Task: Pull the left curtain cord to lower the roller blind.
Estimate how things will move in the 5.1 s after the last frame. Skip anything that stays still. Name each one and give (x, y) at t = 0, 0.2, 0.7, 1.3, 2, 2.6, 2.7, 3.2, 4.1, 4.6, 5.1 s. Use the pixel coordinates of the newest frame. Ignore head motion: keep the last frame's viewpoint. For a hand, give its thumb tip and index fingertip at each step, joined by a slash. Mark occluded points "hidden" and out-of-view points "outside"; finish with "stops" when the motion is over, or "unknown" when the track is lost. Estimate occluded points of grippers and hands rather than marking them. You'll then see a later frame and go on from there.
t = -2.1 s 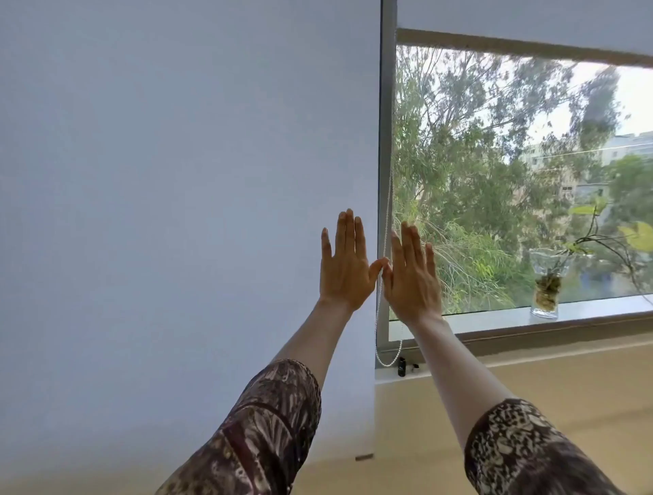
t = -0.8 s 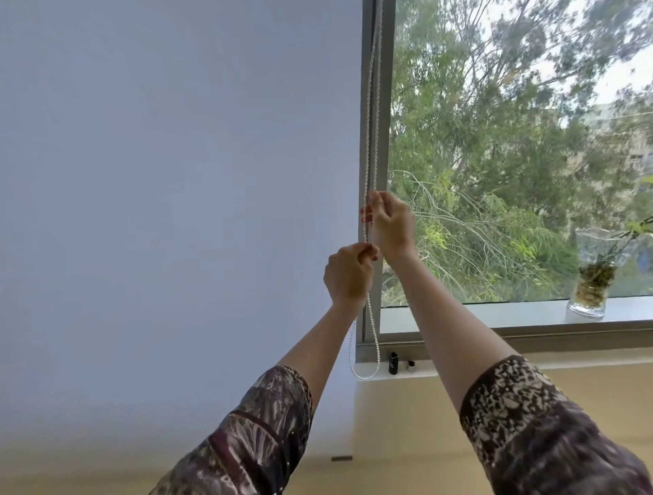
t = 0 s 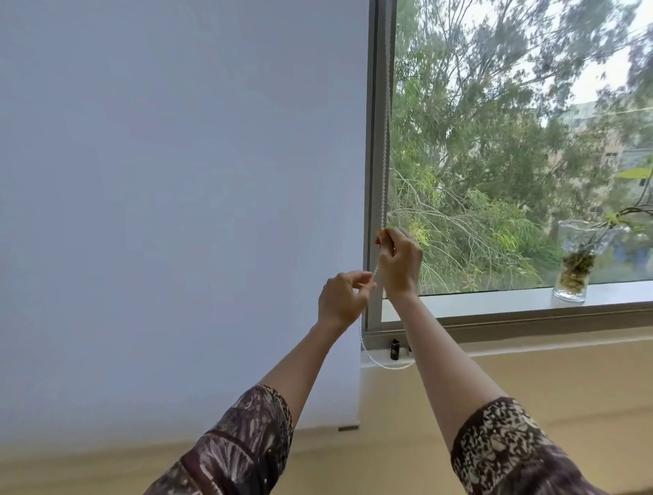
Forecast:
white beaded cord loop: (385, 199) (379, 205) (358, 208) (327, 203) (318, 201) (337, 207) (338, 208) (324, 194) (345, 196) (345, 204) (342, 184)
white roller blind: (182, 219) (180, 220) (172, 212) (136, 206) (120, 195) (143, 183) (147, 180) (141, 166) (142, 147) (154, 136) (141, 124)
left hand: (370, 282)/(372, 274) (366, 257)/(372, 255) (353, 241)/(359, 241) (318, 270)/(332, 271) (297, 275)/(308, 270) (338, 264)/(345, 263) (336, 279)/(342, 280) (315, 331)/(330, 333) (332, 235)/(341, 233) (337, 246)/(356, 254) (335, 281)/(353, 290)
right hand: (386, 237)/(378, 243) (381, 257)/(371, 261) (360, 310)/(351, 318) (336, 212)/(322, 213) (328, 250)/(305, 256) (342, 341)/(323, 352) (340, 355)/(322, 365) (336, 256)/(321, 257) (348, 293)/(333, 301) (343, 359)/(334, 377) (357, 213)/(337, 215)

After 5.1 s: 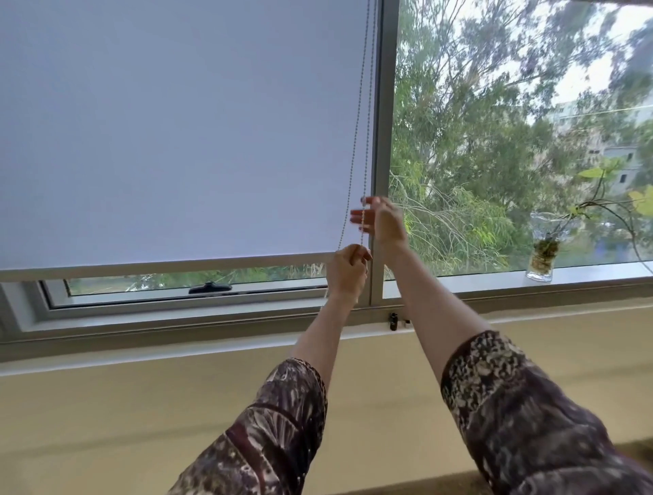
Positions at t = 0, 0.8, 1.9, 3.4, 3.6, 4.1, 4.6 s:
white beaded cord loop: (363, 184) (378, 172) (368, 173) (375, 143) (372, 159) (361, 173) (373, 166)
white roller blind: (187, 133) (173, 107) (176, 72) (186, 7) outside outside outside
left hand: (357, 254)/(370, 261) (353, 235)/(358, 239) (364, 221)/(372, 222) (371, 133)/(377, 132) (371, 174)/(384, 172) (354, 219)/(363, 221) (370, 265)/(380, 268)
right hand: (374, 204)/(359, 206) (376, 194)/(366, 201) (379, 229)/(366, 225) (371, 266)/(366, 284) (375, 296)/(373, 312) (379, 205)/(366, 211) (379, 157)/(363, 160)

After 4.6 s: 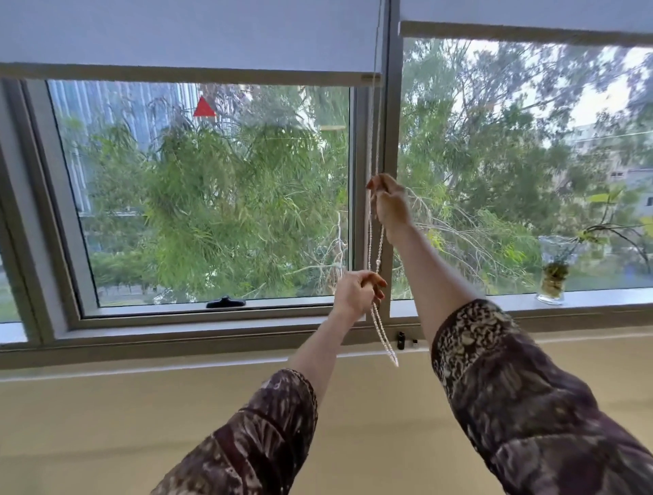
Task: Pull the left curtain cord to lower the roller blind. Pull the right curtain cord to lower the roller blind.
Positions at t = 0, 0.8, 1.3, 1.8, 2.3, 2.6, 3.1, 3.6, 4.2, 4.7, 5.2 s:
white beaded cord loop: (374, 194) (379, 191) (366, 173) (375, 180) (389, 167) (393, 162) (387, 171) (365, 148) (376, 156) (400, 154) (400, 101)
white roller blind: (191, 41) (214, 25) outside outside outside outside outside outside outside outside outside
left hand: (373, 282)/(382, 286) (383, 182)/(388, 184) (355, 226)/(368, 219) (371, 266)/(378, 267) (395, 155)/(400, 158) (391, 159)/(397, 146) (386, 224)/(399, 210) (344, 204)/(360, 214) (373, 177)/(389, 164) (393, 256)/(406, 241) (377, 189)/(389, 186)
right hand: (379, 186)/(365, 188) (376, 243)/(367, 249) (375, 224)/(363, 228) (375, 191)/(362, 197) (387, 226)/(375, 235) (393, 228)/(381, 240) (398, 109)/(380, 121) (368, 158)/(349, 165) (371, 238)/(354, 251) (407, 161)/(386, 178) (403, 139)/(380, 140)

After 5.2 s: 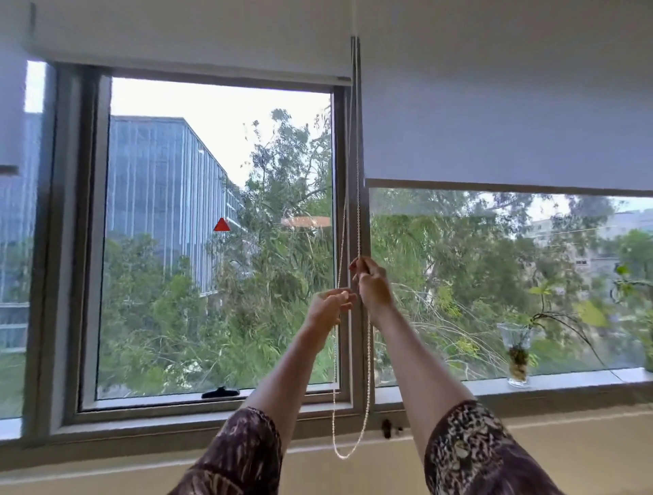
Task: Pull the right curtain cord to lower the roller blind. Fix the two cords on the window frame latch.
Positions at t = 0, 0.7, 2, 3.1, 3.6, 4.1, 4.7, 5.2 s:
white beaded cord loop: (358, 250) (365, 253) (367, 243) (385, 298) (362, 309) (358, 323) (363, 330) (365, 334)
white roller blind: (192, 39) outside outside hidden hidden hidden hidden hidden
left hand: (348, 297)/(356, 295) (361, 277)/(367, 264) (371, 246)/(373, 251) (391, 385)/(399, 384) (375, 437)/(376, 432) (357, 443)/(357, 440) (363, 428)/(363, 427) (370, 415)/(370, 415)
right hand: (362, 269)/(348, 270) (366, 335)/(356, 338) (368, 305)/(358, 308) (397, 426)/(388, 434) (375, 459)/(370, 464) (356, 457)/(353, 454) (366, 438)/(361, 431) (394, 418)/(393, 416)

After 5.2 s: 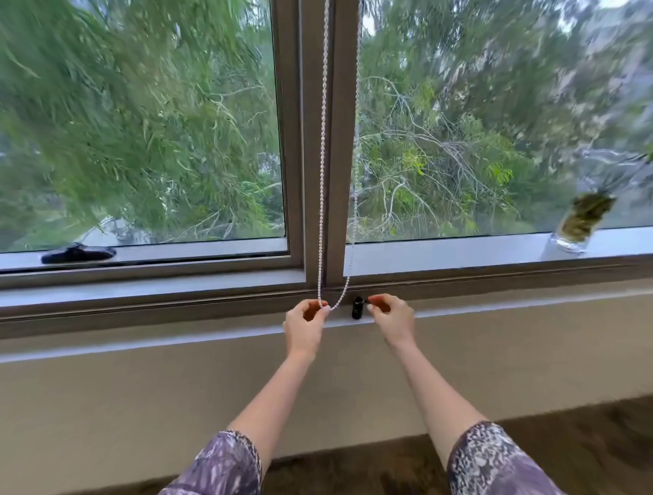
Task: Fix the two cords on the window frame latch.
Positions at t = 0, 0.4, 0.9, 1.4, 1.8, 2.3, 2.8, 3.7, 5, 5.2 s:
white beaded cord loop: (335, 163) (336, 183) (332, 188) (336, 189) (343, 200) (350, 204) (355, 208) (397, 204) (365, 214) (362, 217)
black cylindrical cord weight: (357, 308) (357, 308) (357, 308) (357, 308) (357, 308) (357, 308) (357, 308) (357, 308) (340, 316) (334, 319)
small black and silver cord clip cap: (373, 306) (377, 307) (380, 305) (344, 300) (332, 309) (331, 311) (343, 309) (375, 298) (351, 306) (346, 308)
left hand: (328, 308)/(328, 307) (337, 301)/(337, 299) (336, 303)/(336, 303) (334, 308)/(331, 307) (330, 316)/(328, 310) (331, 319)/(329, 309) (341, 322)/(340, 310) (357, 315)/(343, 300) (344, 322)/(343, 307) (338, 325)/(337, 310)
right hand: (370, 308)/(369, 303) (379, 312)/(377, 308) (381, 310)/(378, 300) (343, 308)/(342, 294) (332, 317)/(329, 303) (330, 315)/(331, 307) (350, 299)/(350, 290) (372, 303)/(376, 300) (350, 312)/(349, 301) (345, 315)/(343, 304)

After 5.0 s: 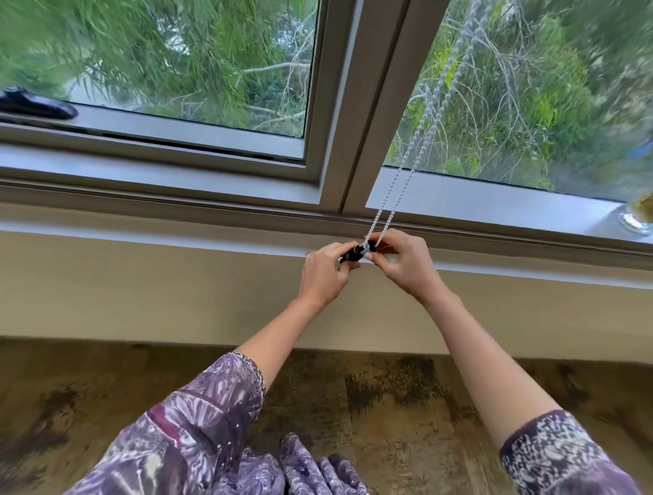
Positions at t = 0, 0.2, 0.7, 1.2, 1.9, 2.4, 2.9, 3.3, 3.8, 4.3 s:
white beaded cord loop: (420, 133) (417, 136) (405, 135) (401, 137) (398, 135) (397, 117) (393, 92) (384, 91) (388, 80) (398, 68)
black cylindrical cord weight: (352, 254) (345, 256) (330, 261) (327, 263) (331, 268) (326, 267) (328, 266) (324, 266) (328, 271) (324, 277)
small black and silver cord clip cap: (369, 247) (363, 249) (346, 255) (341, 256) (344, 257) (338, 255) (334, 253) (329, 253) (333, 257) (330, 259)
left hand: (356, 263)/(359, 245) (348, 265)/(351, 248) (332, 270)/(335, 251) (325, 271)/(334, 254) (329, 276)/(339, 264) (327, 279)/(339, 266) (328, 273)/(335, 259) (323, 277)/(332, 261) (326, 280)/(336, 261) (300, 297)/(302, 276)
right hand: (367, 255)/(368, 241) (361, 257)/(361, 244) (344, 262)/(343, 249) (340, 264)/(338, 252) (339, 263)/(348, 268) (332, 262)/(334, 258) (326, 261)/(331, 252) (320, 264)/(327, 256) (321, 273)/(327, 260) (301, 291)/(317, 323)

